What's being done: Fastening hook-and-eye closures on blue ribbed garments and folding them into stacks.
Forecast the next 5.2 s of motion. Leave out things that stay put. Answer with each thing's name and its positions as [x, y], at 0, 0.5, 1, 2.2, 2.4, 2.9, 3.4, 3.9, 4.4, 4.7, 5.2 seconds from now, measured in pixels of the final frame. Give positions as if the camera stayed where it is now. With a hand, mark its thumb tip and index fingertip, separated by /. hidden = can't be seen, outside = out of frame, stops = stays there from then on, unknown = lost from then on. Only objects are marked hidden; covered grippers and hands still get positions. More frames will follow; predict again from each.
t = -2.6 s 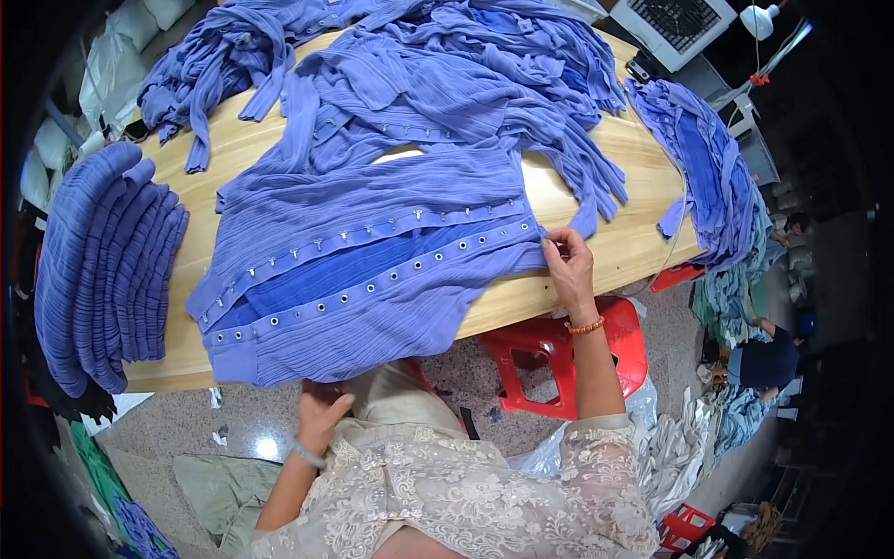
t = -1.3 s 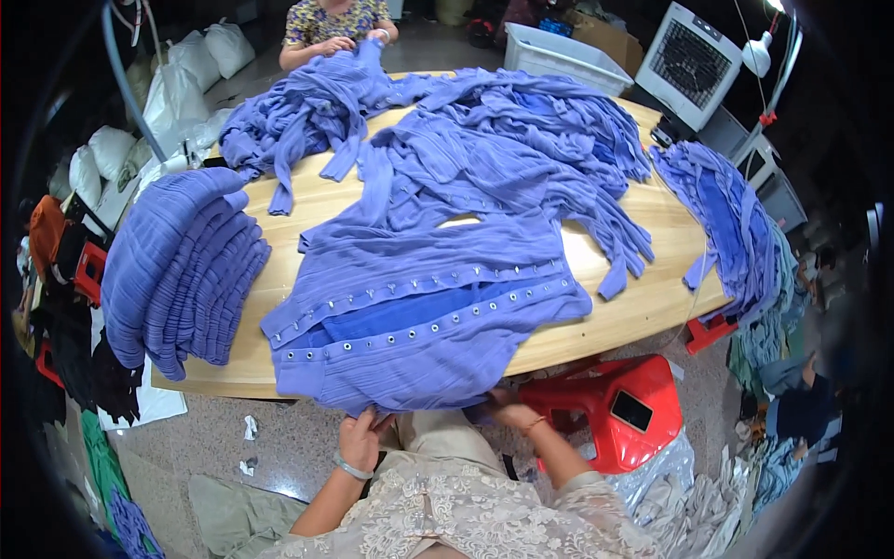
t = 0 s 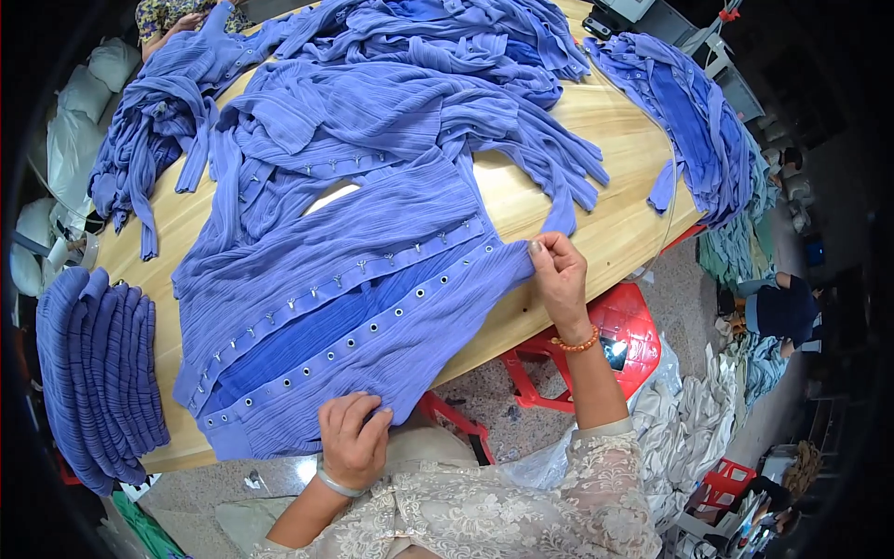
blue ribbed hook-and-eye top: [349, 302] [347, 304] [351, 300] [353, 305] [357, 309] [356, 304] [343, 308] [345, 316] [339, 312] [332, 312] [325, 298]
left hand: [383, 423]/[388, 412] [354, 418]/[351, 400] [268, 398]/[262, 372] [232, 404]/[201, 375] [234, 404]/[203, 376] [233, 401]/[202, 374] [233, 404]/[202, 376] [236, 405]/[204, 378] [200, 367]/[187, 340] [250, 292]/[251, 255] [226, 270]/[229, 253]
right hand: [529, 243]/[529, 246] [499, 268]/[496, 243] [505, 240]/[506, 237] [524, 219]/[528, 213] [483, 206]/[491, 204] [465, 213]/[475, 197] [435, 240]/[439, 231] [454, 211]/[472, 185] [450, 179]/[442, 162] [462, 174]/[458, 166] [464, 144]/[469, 140]

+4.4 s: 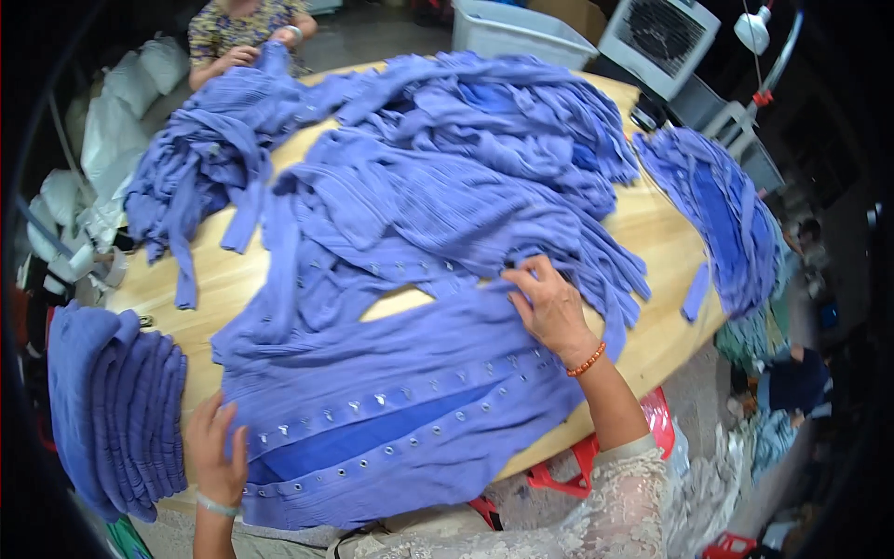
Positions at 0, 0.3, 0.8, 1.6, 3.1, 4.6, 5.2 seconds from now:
blue ribbed hook-and-eye top: [394, 408] [391, 410] [385, 397] [400, 401] [415, 399] [404, 413] [405, 410]
left hand: [242, 434]/[233, 407] [304, 374]/[312, 340] [281, 346]/[288, 333] [322, 457]/[313, 405] [256, 482]/[253, 476] [230, 475]/[230, 462] [276, 498]/[249, 463]
right hand: [516, 296]/[511, 279] [528, 294]/[525, 285] [533, 263]/[537, 259] [528, 315]/[525, 302] [568, 354]/[576, 352] [563, 329]/[567, 324] [565, 348]/[570, 347]

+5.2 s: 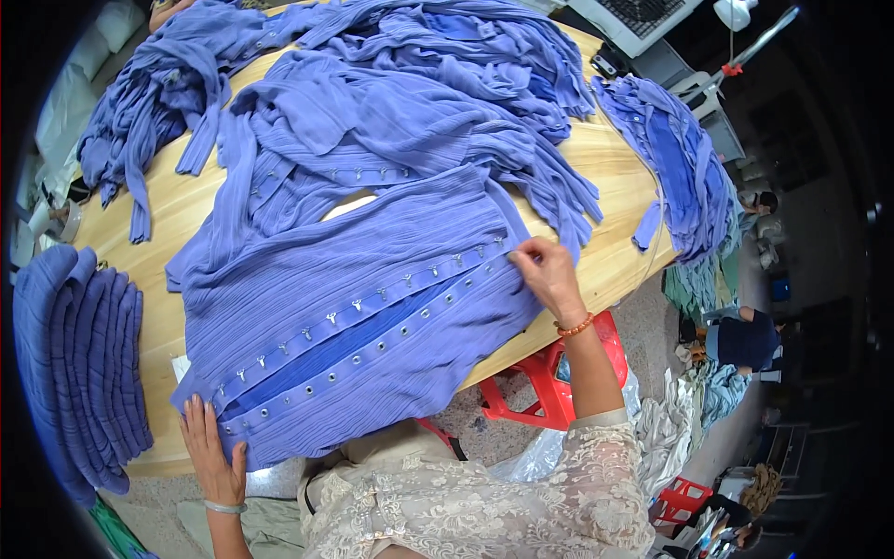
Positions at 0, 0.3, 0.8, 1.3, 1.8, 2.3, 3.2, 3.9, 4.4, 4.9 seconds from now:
blue ribbed hook-and-eye top: [355, 319] [338, 334] [300, 350] [325, 340] [301, 355] [304, 348] [305, 353] [310, 351] [313, 348] [317, 345]
left hand: [236, 440]/[205, 405] [230, 438]/[212, 412] [232, 444]/[211, 435] [230, 454]/[224, 452] [197, 442]/[199, 421] [216, 417]/[214, 419] [214, 427]/[219, 429] [223, 405]/[219, 391] [225, 406]/[223, 401] [225, 407]/[228, 407]
right hand: [512, 253]/[518, 254] [533, 244]/[536, 234] [367, 339]/[370, 335] [234, 435]/[231, 422] [239, 438]/[232, 432] [238, 440]/[233, 432] [234, 429]/[241, 421] [242, 421]/[245, 412] [241, 422]/[244, 413] [242, 413]/[252, 407]

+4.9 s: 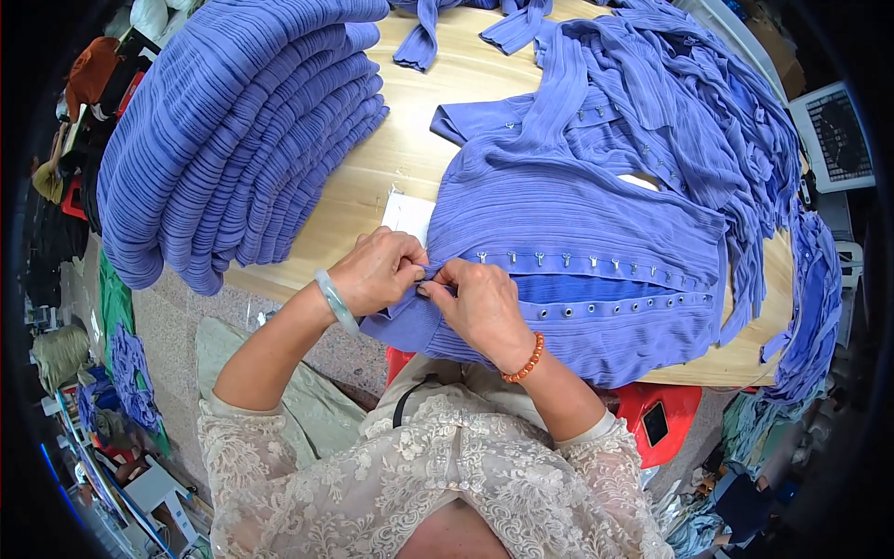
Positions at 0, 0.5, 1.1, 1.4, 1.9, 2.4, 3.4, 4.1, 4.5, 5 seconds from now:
left hand: [415, 271]/[415, 273] [447, 278]/[444, 246] [443, 279]/[446, 265] [445, 281]/[447, 271] [461, 276]/[475, 252] [471, 273]/[473, 271] [497, 274]/[501, 266] [496, 268]/[495, 260] [521, 275]/[524, 266] [520, 275]/[520, 271]
right hand: [430, 287]/[443, 287] [466, 313]/[473, 306] [470, 289]/[475, 282] [468, 285]/[474, 280] [491, 308]/[497, 302] [492, 287]/[496, 283] [521, 291]/[524, 285] [528, 302]/[534, 295] [540, 294]/[547, 286] [536, 290]/[546, 285]

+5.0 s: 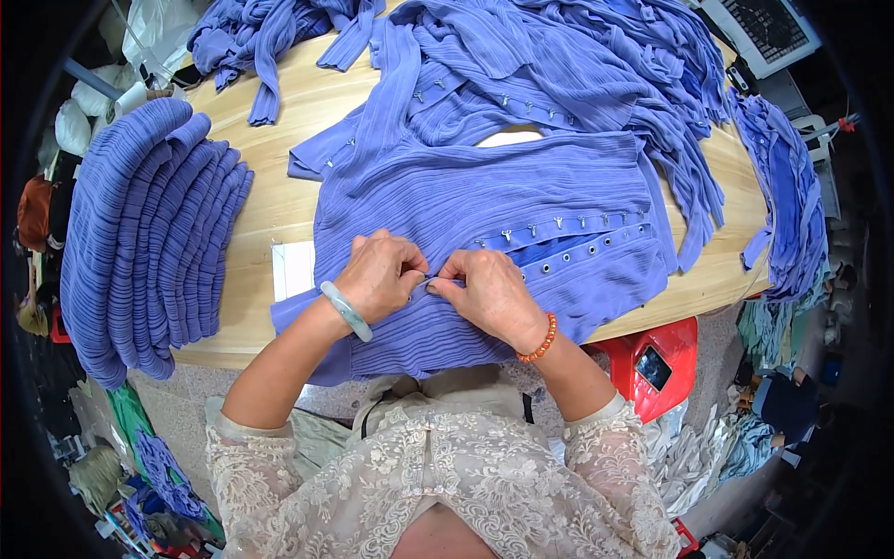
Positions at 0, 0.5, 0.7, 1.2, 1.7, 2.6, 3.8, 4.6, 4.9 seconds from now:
blue ribbed hook-and-eye top: [468, 254] [475, 250] [474, 248] [477, 249] [476, 253] [482, 244] [490, 247] [497, 242] [500, 243]
left hand: [416, 278]/[417, 274] [447, 270]/[445, 258] [441, 266]/[444, 262] [440, 264]/[443, 263] [459, 272]/[461, 270] [469, 265]/[471, 259] [498, 254]/[498, 246] [492, 254]/[488, 250] [518, 254]/[518, 246]
right hand: [439, 287]/[450, 277] [471, 299]/[474, 287] [463, 286]/[471, 276] [458, 281]/[472, 276] [472, 280]/[479, 279] [488, 274]/[497, 268] [518, 278]/[526, 270] [536, 280]/[542, 272] [541, 271]/[547, 264]

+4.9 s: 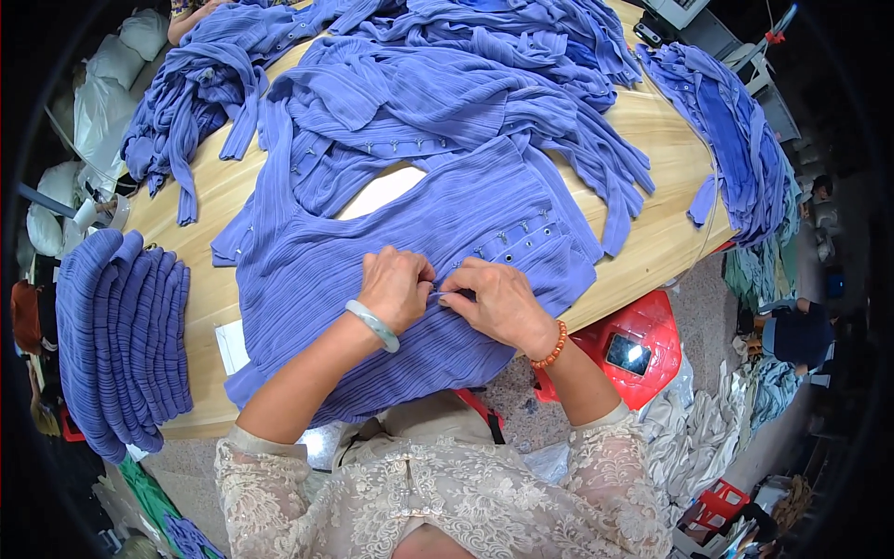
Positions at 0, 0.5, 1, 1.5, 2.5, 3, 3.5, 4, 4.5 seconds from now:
blue ribbed hook-and-eye top: [402, 282] [403, 281] [409, 278] [412, 278] [423, 277] [413, 266] [415, 284] [426, 282] [426, 276]
left hand: [425, 287]/[425, 279] [426, 284]/[425, 288] [447, 274]/[443, 265] [448, 273]/[449, 268] [474, 265]/[474, 261] [478, 263]/[478, 267] [482, 267]/[483, 270] [501, 255]/[500, 252] [502, 254]/[500, 254]
right hand: [446, 298]/[452, 290] [437, 297]/[451, 288] [477, 287]/[480, 278] [468, 284]/[476, 275] [493, 278]/[500, 271] [492, 272]/[498, 265] [510, 281]/[519, 277] [524, 274]/[529, 266] [516, 267]/[525, 261]

